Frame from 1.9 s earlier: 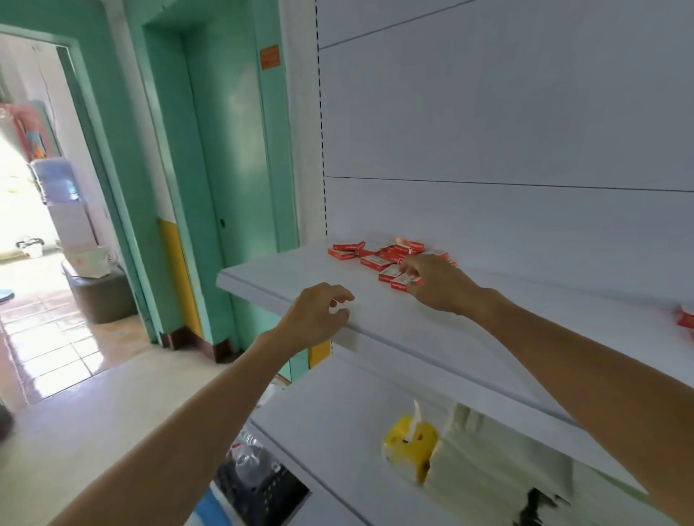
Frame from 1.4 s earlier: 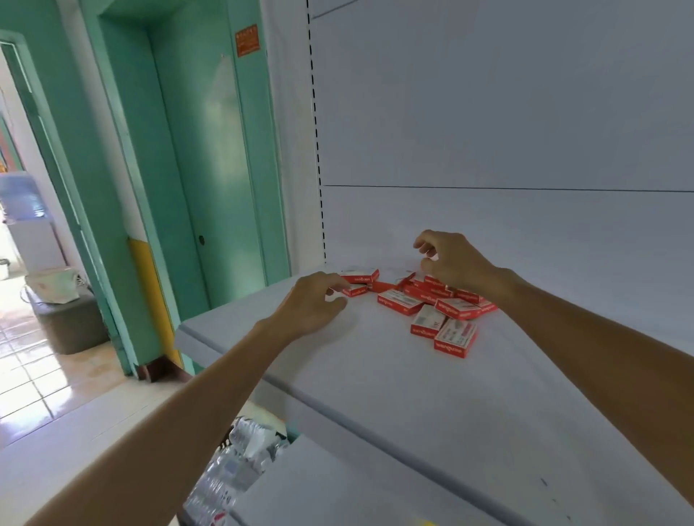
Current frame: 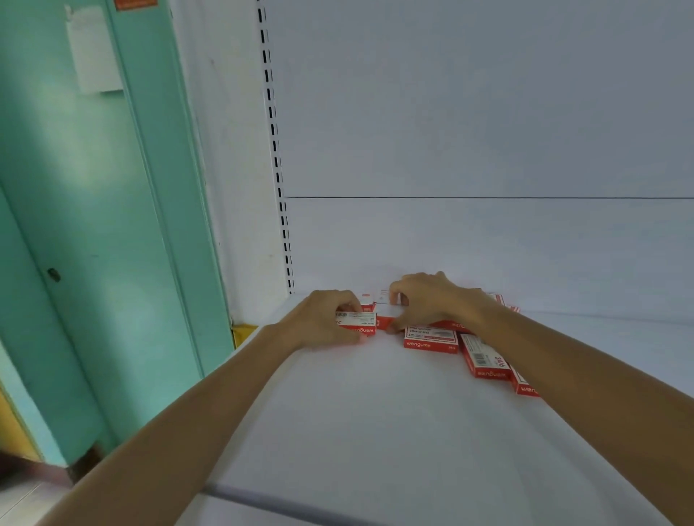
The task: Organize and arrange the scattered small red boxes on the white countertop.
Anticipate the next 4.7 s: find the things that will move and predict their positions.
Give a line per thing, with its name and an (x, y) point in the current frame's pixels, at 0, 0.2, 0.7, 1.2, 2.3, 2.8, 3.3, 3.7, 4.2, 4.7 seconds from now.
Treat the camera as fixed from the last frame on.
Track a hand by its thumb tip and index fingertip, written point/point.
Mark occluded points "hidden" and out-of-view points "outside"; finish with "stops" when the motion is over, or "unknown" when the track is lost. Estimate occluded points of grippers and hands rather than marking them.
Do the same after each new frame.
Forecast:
thick red and white box: (357, 321) (364, 323) (379, 315) (397, 315) outside outside outside outside outside outside
flat red staple box: hidden (383, 305) (394, 300) (495, 300) outside hidden outside outside hidden hidden
left hand: (366, 337)/(363, 311) (377, 340)/(368, 307) (385, 327)/(382, 287) (403, 332)/(390, 306) outside outside outside outside outside outside
right hand: (382, 327)/(390, 300) (391, 311)/(384, 300) (402, 307)/(401, 294) (497, 309)/(499, 276) outside unknown

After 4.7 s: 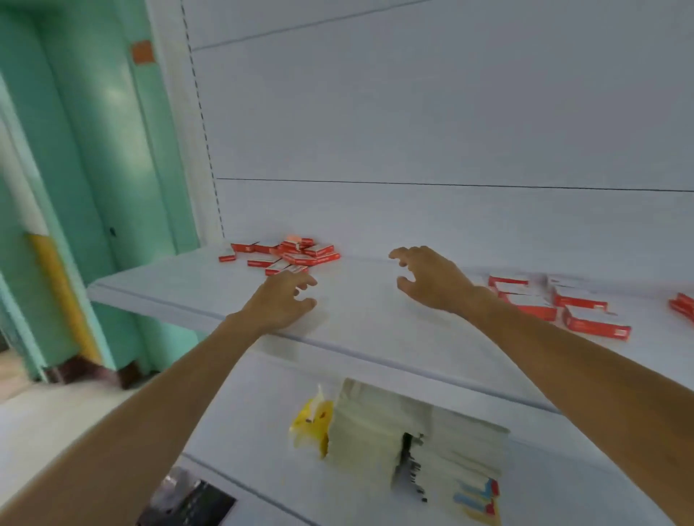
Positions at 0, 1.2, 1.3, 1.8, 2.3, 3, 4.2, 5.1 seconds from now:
flat red staple box: (262, 261) (262, 261) (258, 262) (266, 264) (257, 257) (399, 302) outside outside
flat red staple box: (300, 258) (299, 260) (300, 258) (302, 260) (310, 253) (480, 324) outside outside
left hand: (315, 300)/(317, 283) (236, 264)/(240, 255) (245, 262)/(250, 253) (259, 265)/(259, 259) (247, 258)/(251, 249) (382, 308)/(393, 295) outside outside
right hand: (400, 274)/(392, 250) (292, 259)/(293, 254) (288, 260)/(293, 257) (288, 263)/(288, 255) (295, 259)/(306, 246) (450, 329)/(476, 305) outside outside

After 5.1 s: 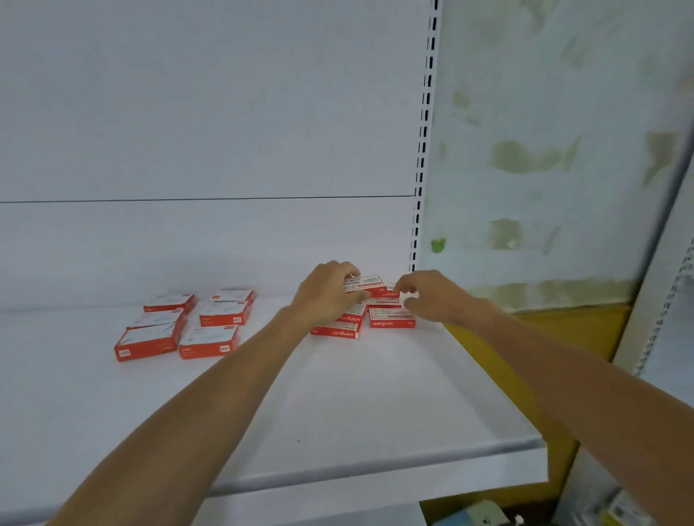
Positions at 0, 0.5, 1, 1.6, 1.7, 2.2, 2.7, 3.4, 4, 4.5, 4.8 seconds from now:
flat red staple box: (363, 284) (349, 308) stops
flat red staple box: outside outside outside outside outside outside outside outside outside outside (87, 439)
flat red staple box: outside outside outside outside outside outside outside outside outside outside (186, 486)
left hand: (371, 291)/(357, 271) (326, 291)/(317, 280) outside outside outside outside outside outside outside outside outside/(37, 442)
right hand: (405, 299)/(394, 289) (383, 287)/(371, 278) (74, 319)/(59, 295) outside outside outside outside outside outside outside (105, 507)/(185, 467)

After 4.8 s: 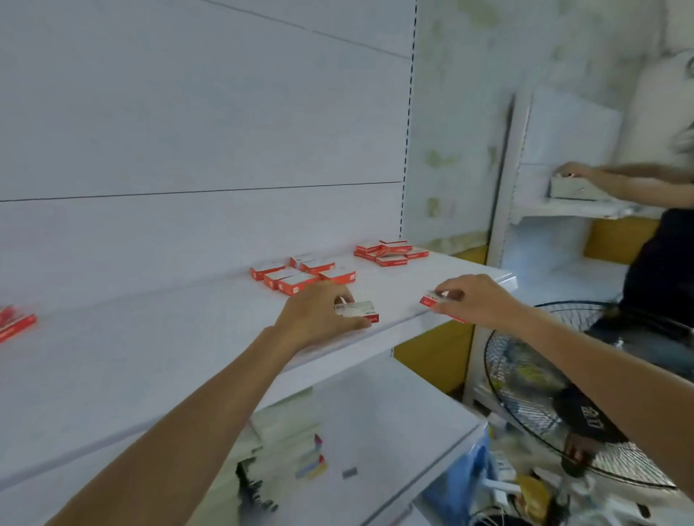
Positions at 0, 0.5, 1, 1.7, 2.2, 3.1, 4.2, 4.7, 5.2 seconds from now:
flat red staple box: (357, 311) (387, 276) (398, 266) (415, 262) hidden hidden hidden hidden hidden
flat red staple box: (436, 299) (440, 272) (427, 252) (429, 258) hidden hidden hidden hidden hidden
left hand: (372, 319)/(355, 305) (398, 281)/(381, 273) (408, 267)/(390, 257) (407, 259)/(394, 255) (264, 295)/(254, 289) outside outside outside outside
right hand: (424, 304)/(431, 294) (436, 276)/(435, 263) (427, 257)/(424, 247) (419, 247)/(416, 245) (298, 252)/(282, 241) outside outside outside outside

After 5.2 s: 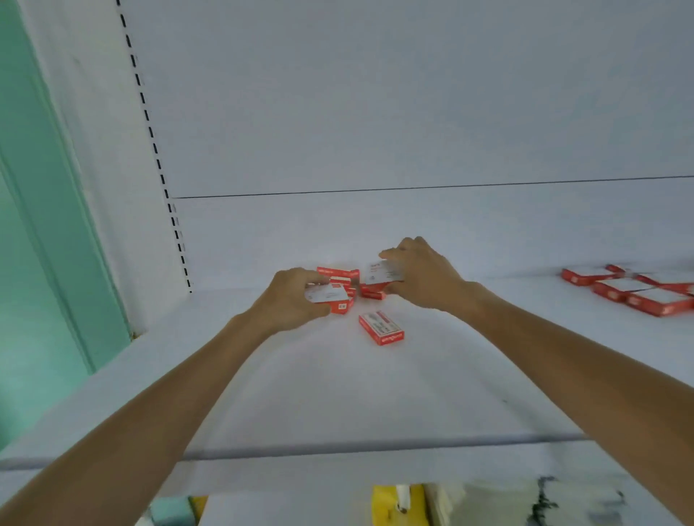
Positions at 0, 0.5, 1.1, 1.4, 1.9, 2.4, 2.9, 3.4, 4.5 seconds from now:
thick red and white box: (327, 297) (687, 337) outside (660, 277) (635, 279) (629, 278) stops
thick red and white box: (380, 275) outside outside outside (681, 272) hidden hidden hidden hidden
left hand: (330, 307)/(329, 279) outside/(683, 315) outside (685, 288)/(662, 267) (659, 284)/(638, 265) (616, 290)/(593, 269) (426, 352)/(406, 332) (319, 375)/(311, 354) (344, 279)/(329, 269)
right hand: (382, 280)/(379, 248) outside outside outside outside/(674, 264) (650, 254)/(632, 242) (470, 304)/(444, 284) (388, 317)/(368, 297) (337, 267)/(347, 268)

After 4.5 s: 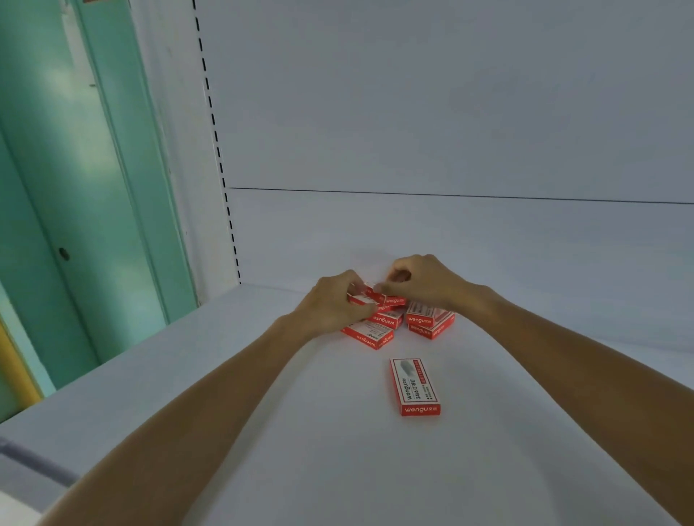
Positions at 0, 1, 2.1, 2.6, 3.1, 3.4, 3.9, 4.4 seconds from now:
flat red staple box: (365, 299) (361, 307) (360, 303) (362, 307) (638, 466) outside hidden outside
flat red staple box: (388, 296) (379, 289) (376, 289) (427, 289) outside hidden hidden hidden
left hand: (377, 304)/(365, 287) (357, 306)/(351, 303) (372, 320)/(357, 290) (354, 323)/(349, 300) (653, 512)/(625, 446) unknown
right hand: (372, 287)/(386, 289) (364, 299)/(383, 285) (360, 301)/(373, 281) (417, 305)/(422, 280) outside unknown

